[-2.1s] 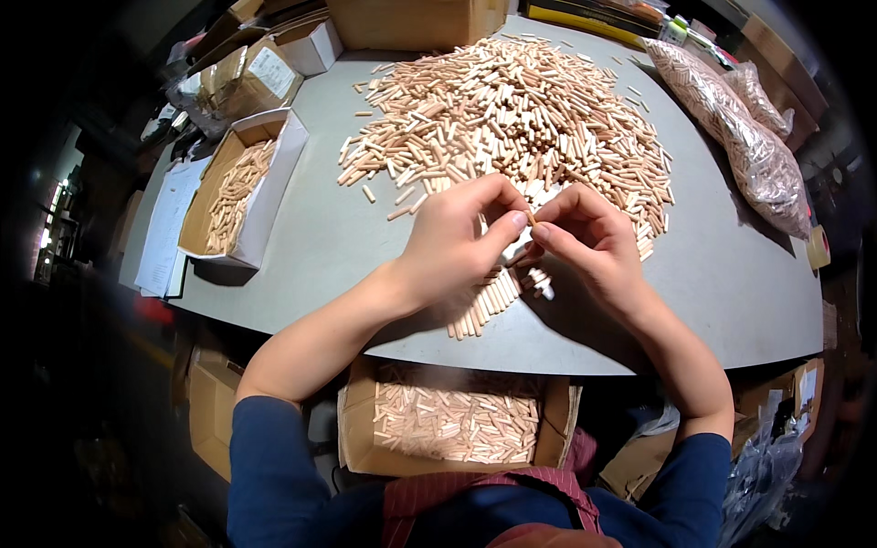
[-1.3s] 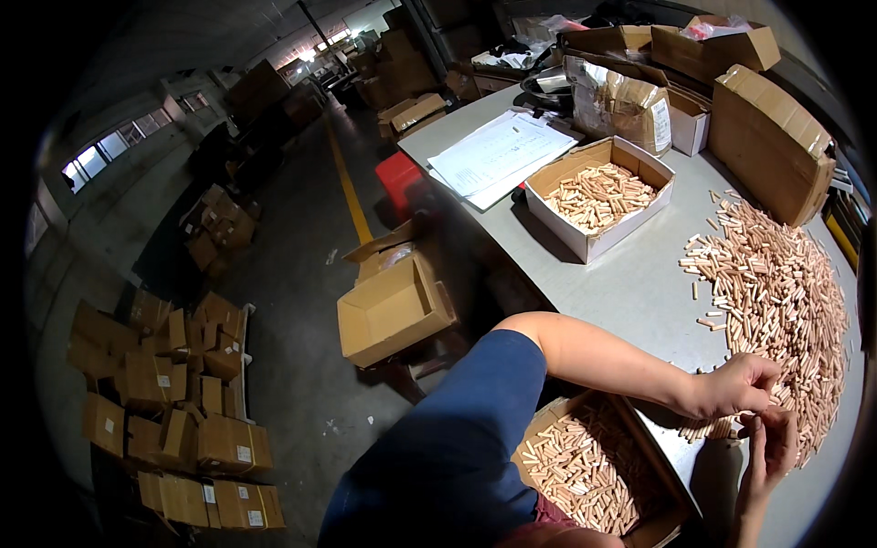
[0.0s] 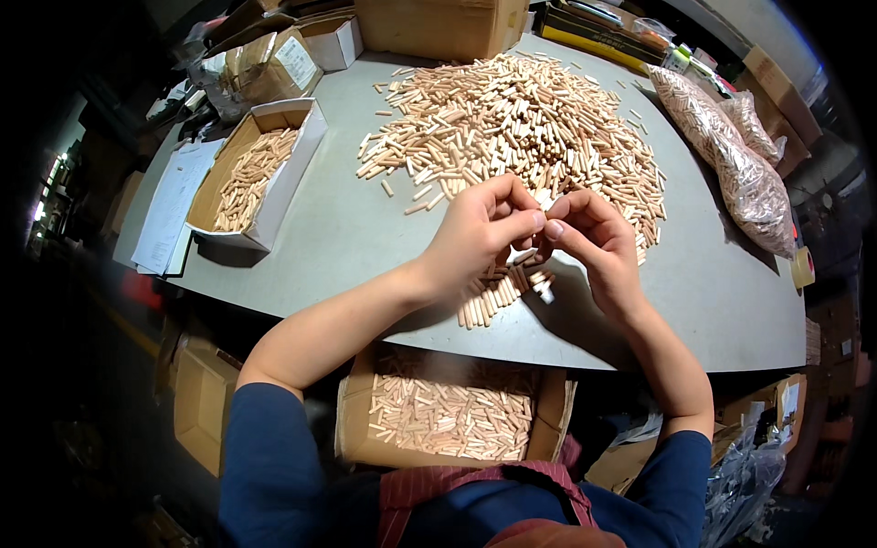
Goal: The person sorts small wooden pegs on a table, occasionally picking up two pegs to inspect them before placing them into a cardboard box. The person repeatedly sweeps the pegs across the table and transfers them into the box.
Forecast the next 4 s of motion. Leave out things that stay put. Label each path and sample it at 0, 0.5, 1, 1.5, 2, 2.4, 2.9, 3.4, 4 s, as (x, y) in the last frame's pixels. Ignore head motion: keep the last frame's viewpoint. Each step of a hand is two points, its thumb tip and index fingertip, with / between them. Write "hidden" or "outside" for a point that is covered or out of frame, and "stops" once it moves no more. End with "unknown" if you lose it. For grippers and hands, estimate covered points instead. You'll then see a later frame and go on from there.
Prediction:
small wooden peg: (544, 219) hidden hidden hidden hidden hidden hidden hidden (215, 129)
left hand: (542, 213)/(535, 220) (245, 96)/(258, 95) (498, 218)/(503, 215) (506, 219)/(505, 214) (270, 119)/(265, 127) (166, 213)/(166, 203) (185, 163)/(180, 167) (187, 165)/(183, 175) (221, 130)/(223, 139)
right hand: (552, 226)/(547, 216) (596, 178)/(588, 170) (587, 186)/(577, 180) (589, 194)/(577, 183) (632, 171)/(626, 160) (649, 174)/(645, 160) (663, 186)/(659, 177) stops

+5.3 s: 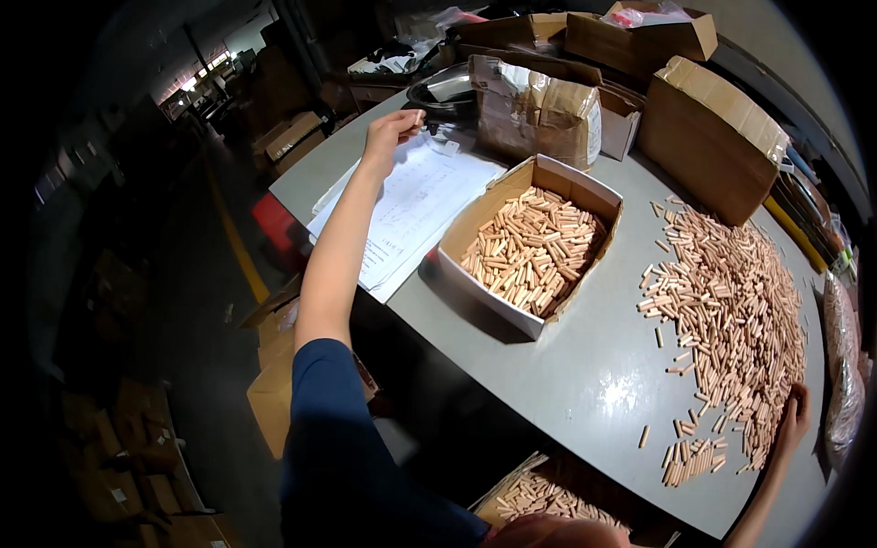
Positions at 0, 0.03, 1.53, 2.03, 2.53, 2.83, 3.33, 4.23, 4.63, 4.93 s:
small wooden peg: (418, 116) (426, 115) hidden (629, 319) hidden hidden hidden hidden hidden hidden
small bunch of wooden pegs: (692, 458) (692, 458) (692, 458) (692, 458) (692, 458) (692, 458) (692, 458) (651, 451) (644, 449) (644, 449)
left hand: (412, 117)/(420, 117) (418, 116)/(427, 115) (556, 241)/(563, 229) (637, 453)/(669, 385) (602, 298)/(607, 269) (592, 277)/(614, 266) (653, 423)/(680, 373) (624, 507)/(674, 454) (599, 402)/(612, 364) (601, 408)/(622, 379)
right hand: (793, 398)/(794, 387) (793, 398)/(794, 387) (781, 388)/(783, 372) (796, 376)/(812, 357) (794, 380)/(806, 360) (791, 385)/(796, 367) (792, 377)/(804, 357) (793, 376)/(796, 363) (790, 379)/(794, 362) (788, 382)/(791, 365)

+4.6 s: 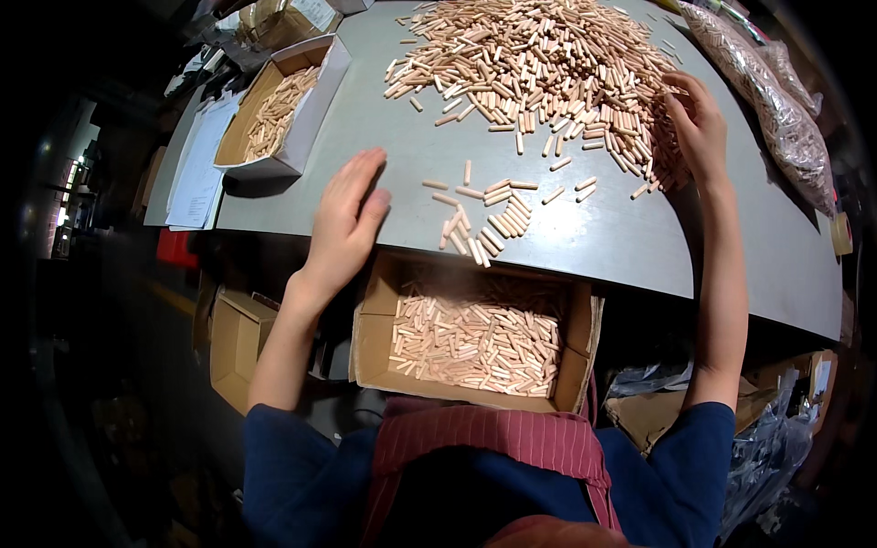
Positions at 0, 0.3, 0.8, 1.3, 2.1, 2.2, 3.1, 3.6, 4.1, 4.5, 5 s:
small bunch of wooden pegs: (486, 219) (486, 219) (488, 221) (499, 215) (501, 218) (502, 217) (506, 228) (512, 228) (506, 244) hidden hidden
left hand: (384, 191)/(385, 154) (397, 197)/(402, 161) (428, 242)/(457, 224) (463, 214)/(463, 155) (485, 187)/(489, 172) (489, 183)/(490, 174) (443, 168)/(458, 174) (528, 183)/(529, 193) (512, 206)/(516, 219) (507, 188)/(510, 199) (574, 145)/(573, 135)
right hand: (669, 94)/(665, 78) (669, 100)/(663, 82) (671, 103)/(661, 85) (671, 100)/(662, 78) (667, 99)/(657, 83) (668, 100)/(659, 86) (665, 99)/(657, 73) (666, 101)/(659, 72) (665, 98)/(656, 75) (655, 102)/(642, 78) (601, 145)/(588, 124)

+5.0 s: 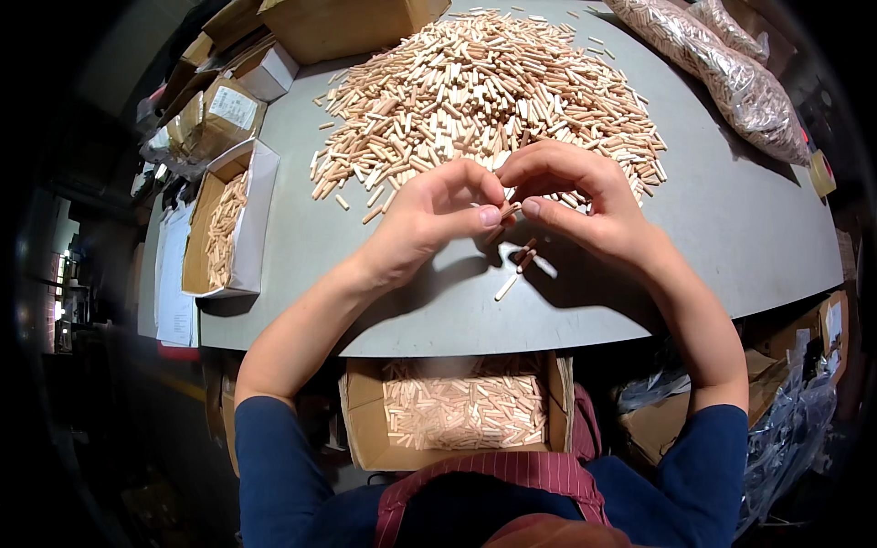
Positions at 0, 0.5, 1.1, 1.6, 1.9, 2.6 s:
small wooden peg: (510, 211) (504, 219) (499, 202) (499, 213) (493, 227) (495, 194)
left hand: (498, 217)/(497, 201) (492, 224)/(482, 210) (487, 199)/(493, 198) (484, 214)/(483, 211) (485, 222)/(483, 224) (487, 193)/(485, 199)
right hand: (530, 203)/(511, 183) (508, 225)/(502, 216) (506, 213)/(490, 167) (502, 227)/(509, 215) (505, 242)/(511, 240) (505, 199)/(505, 196)

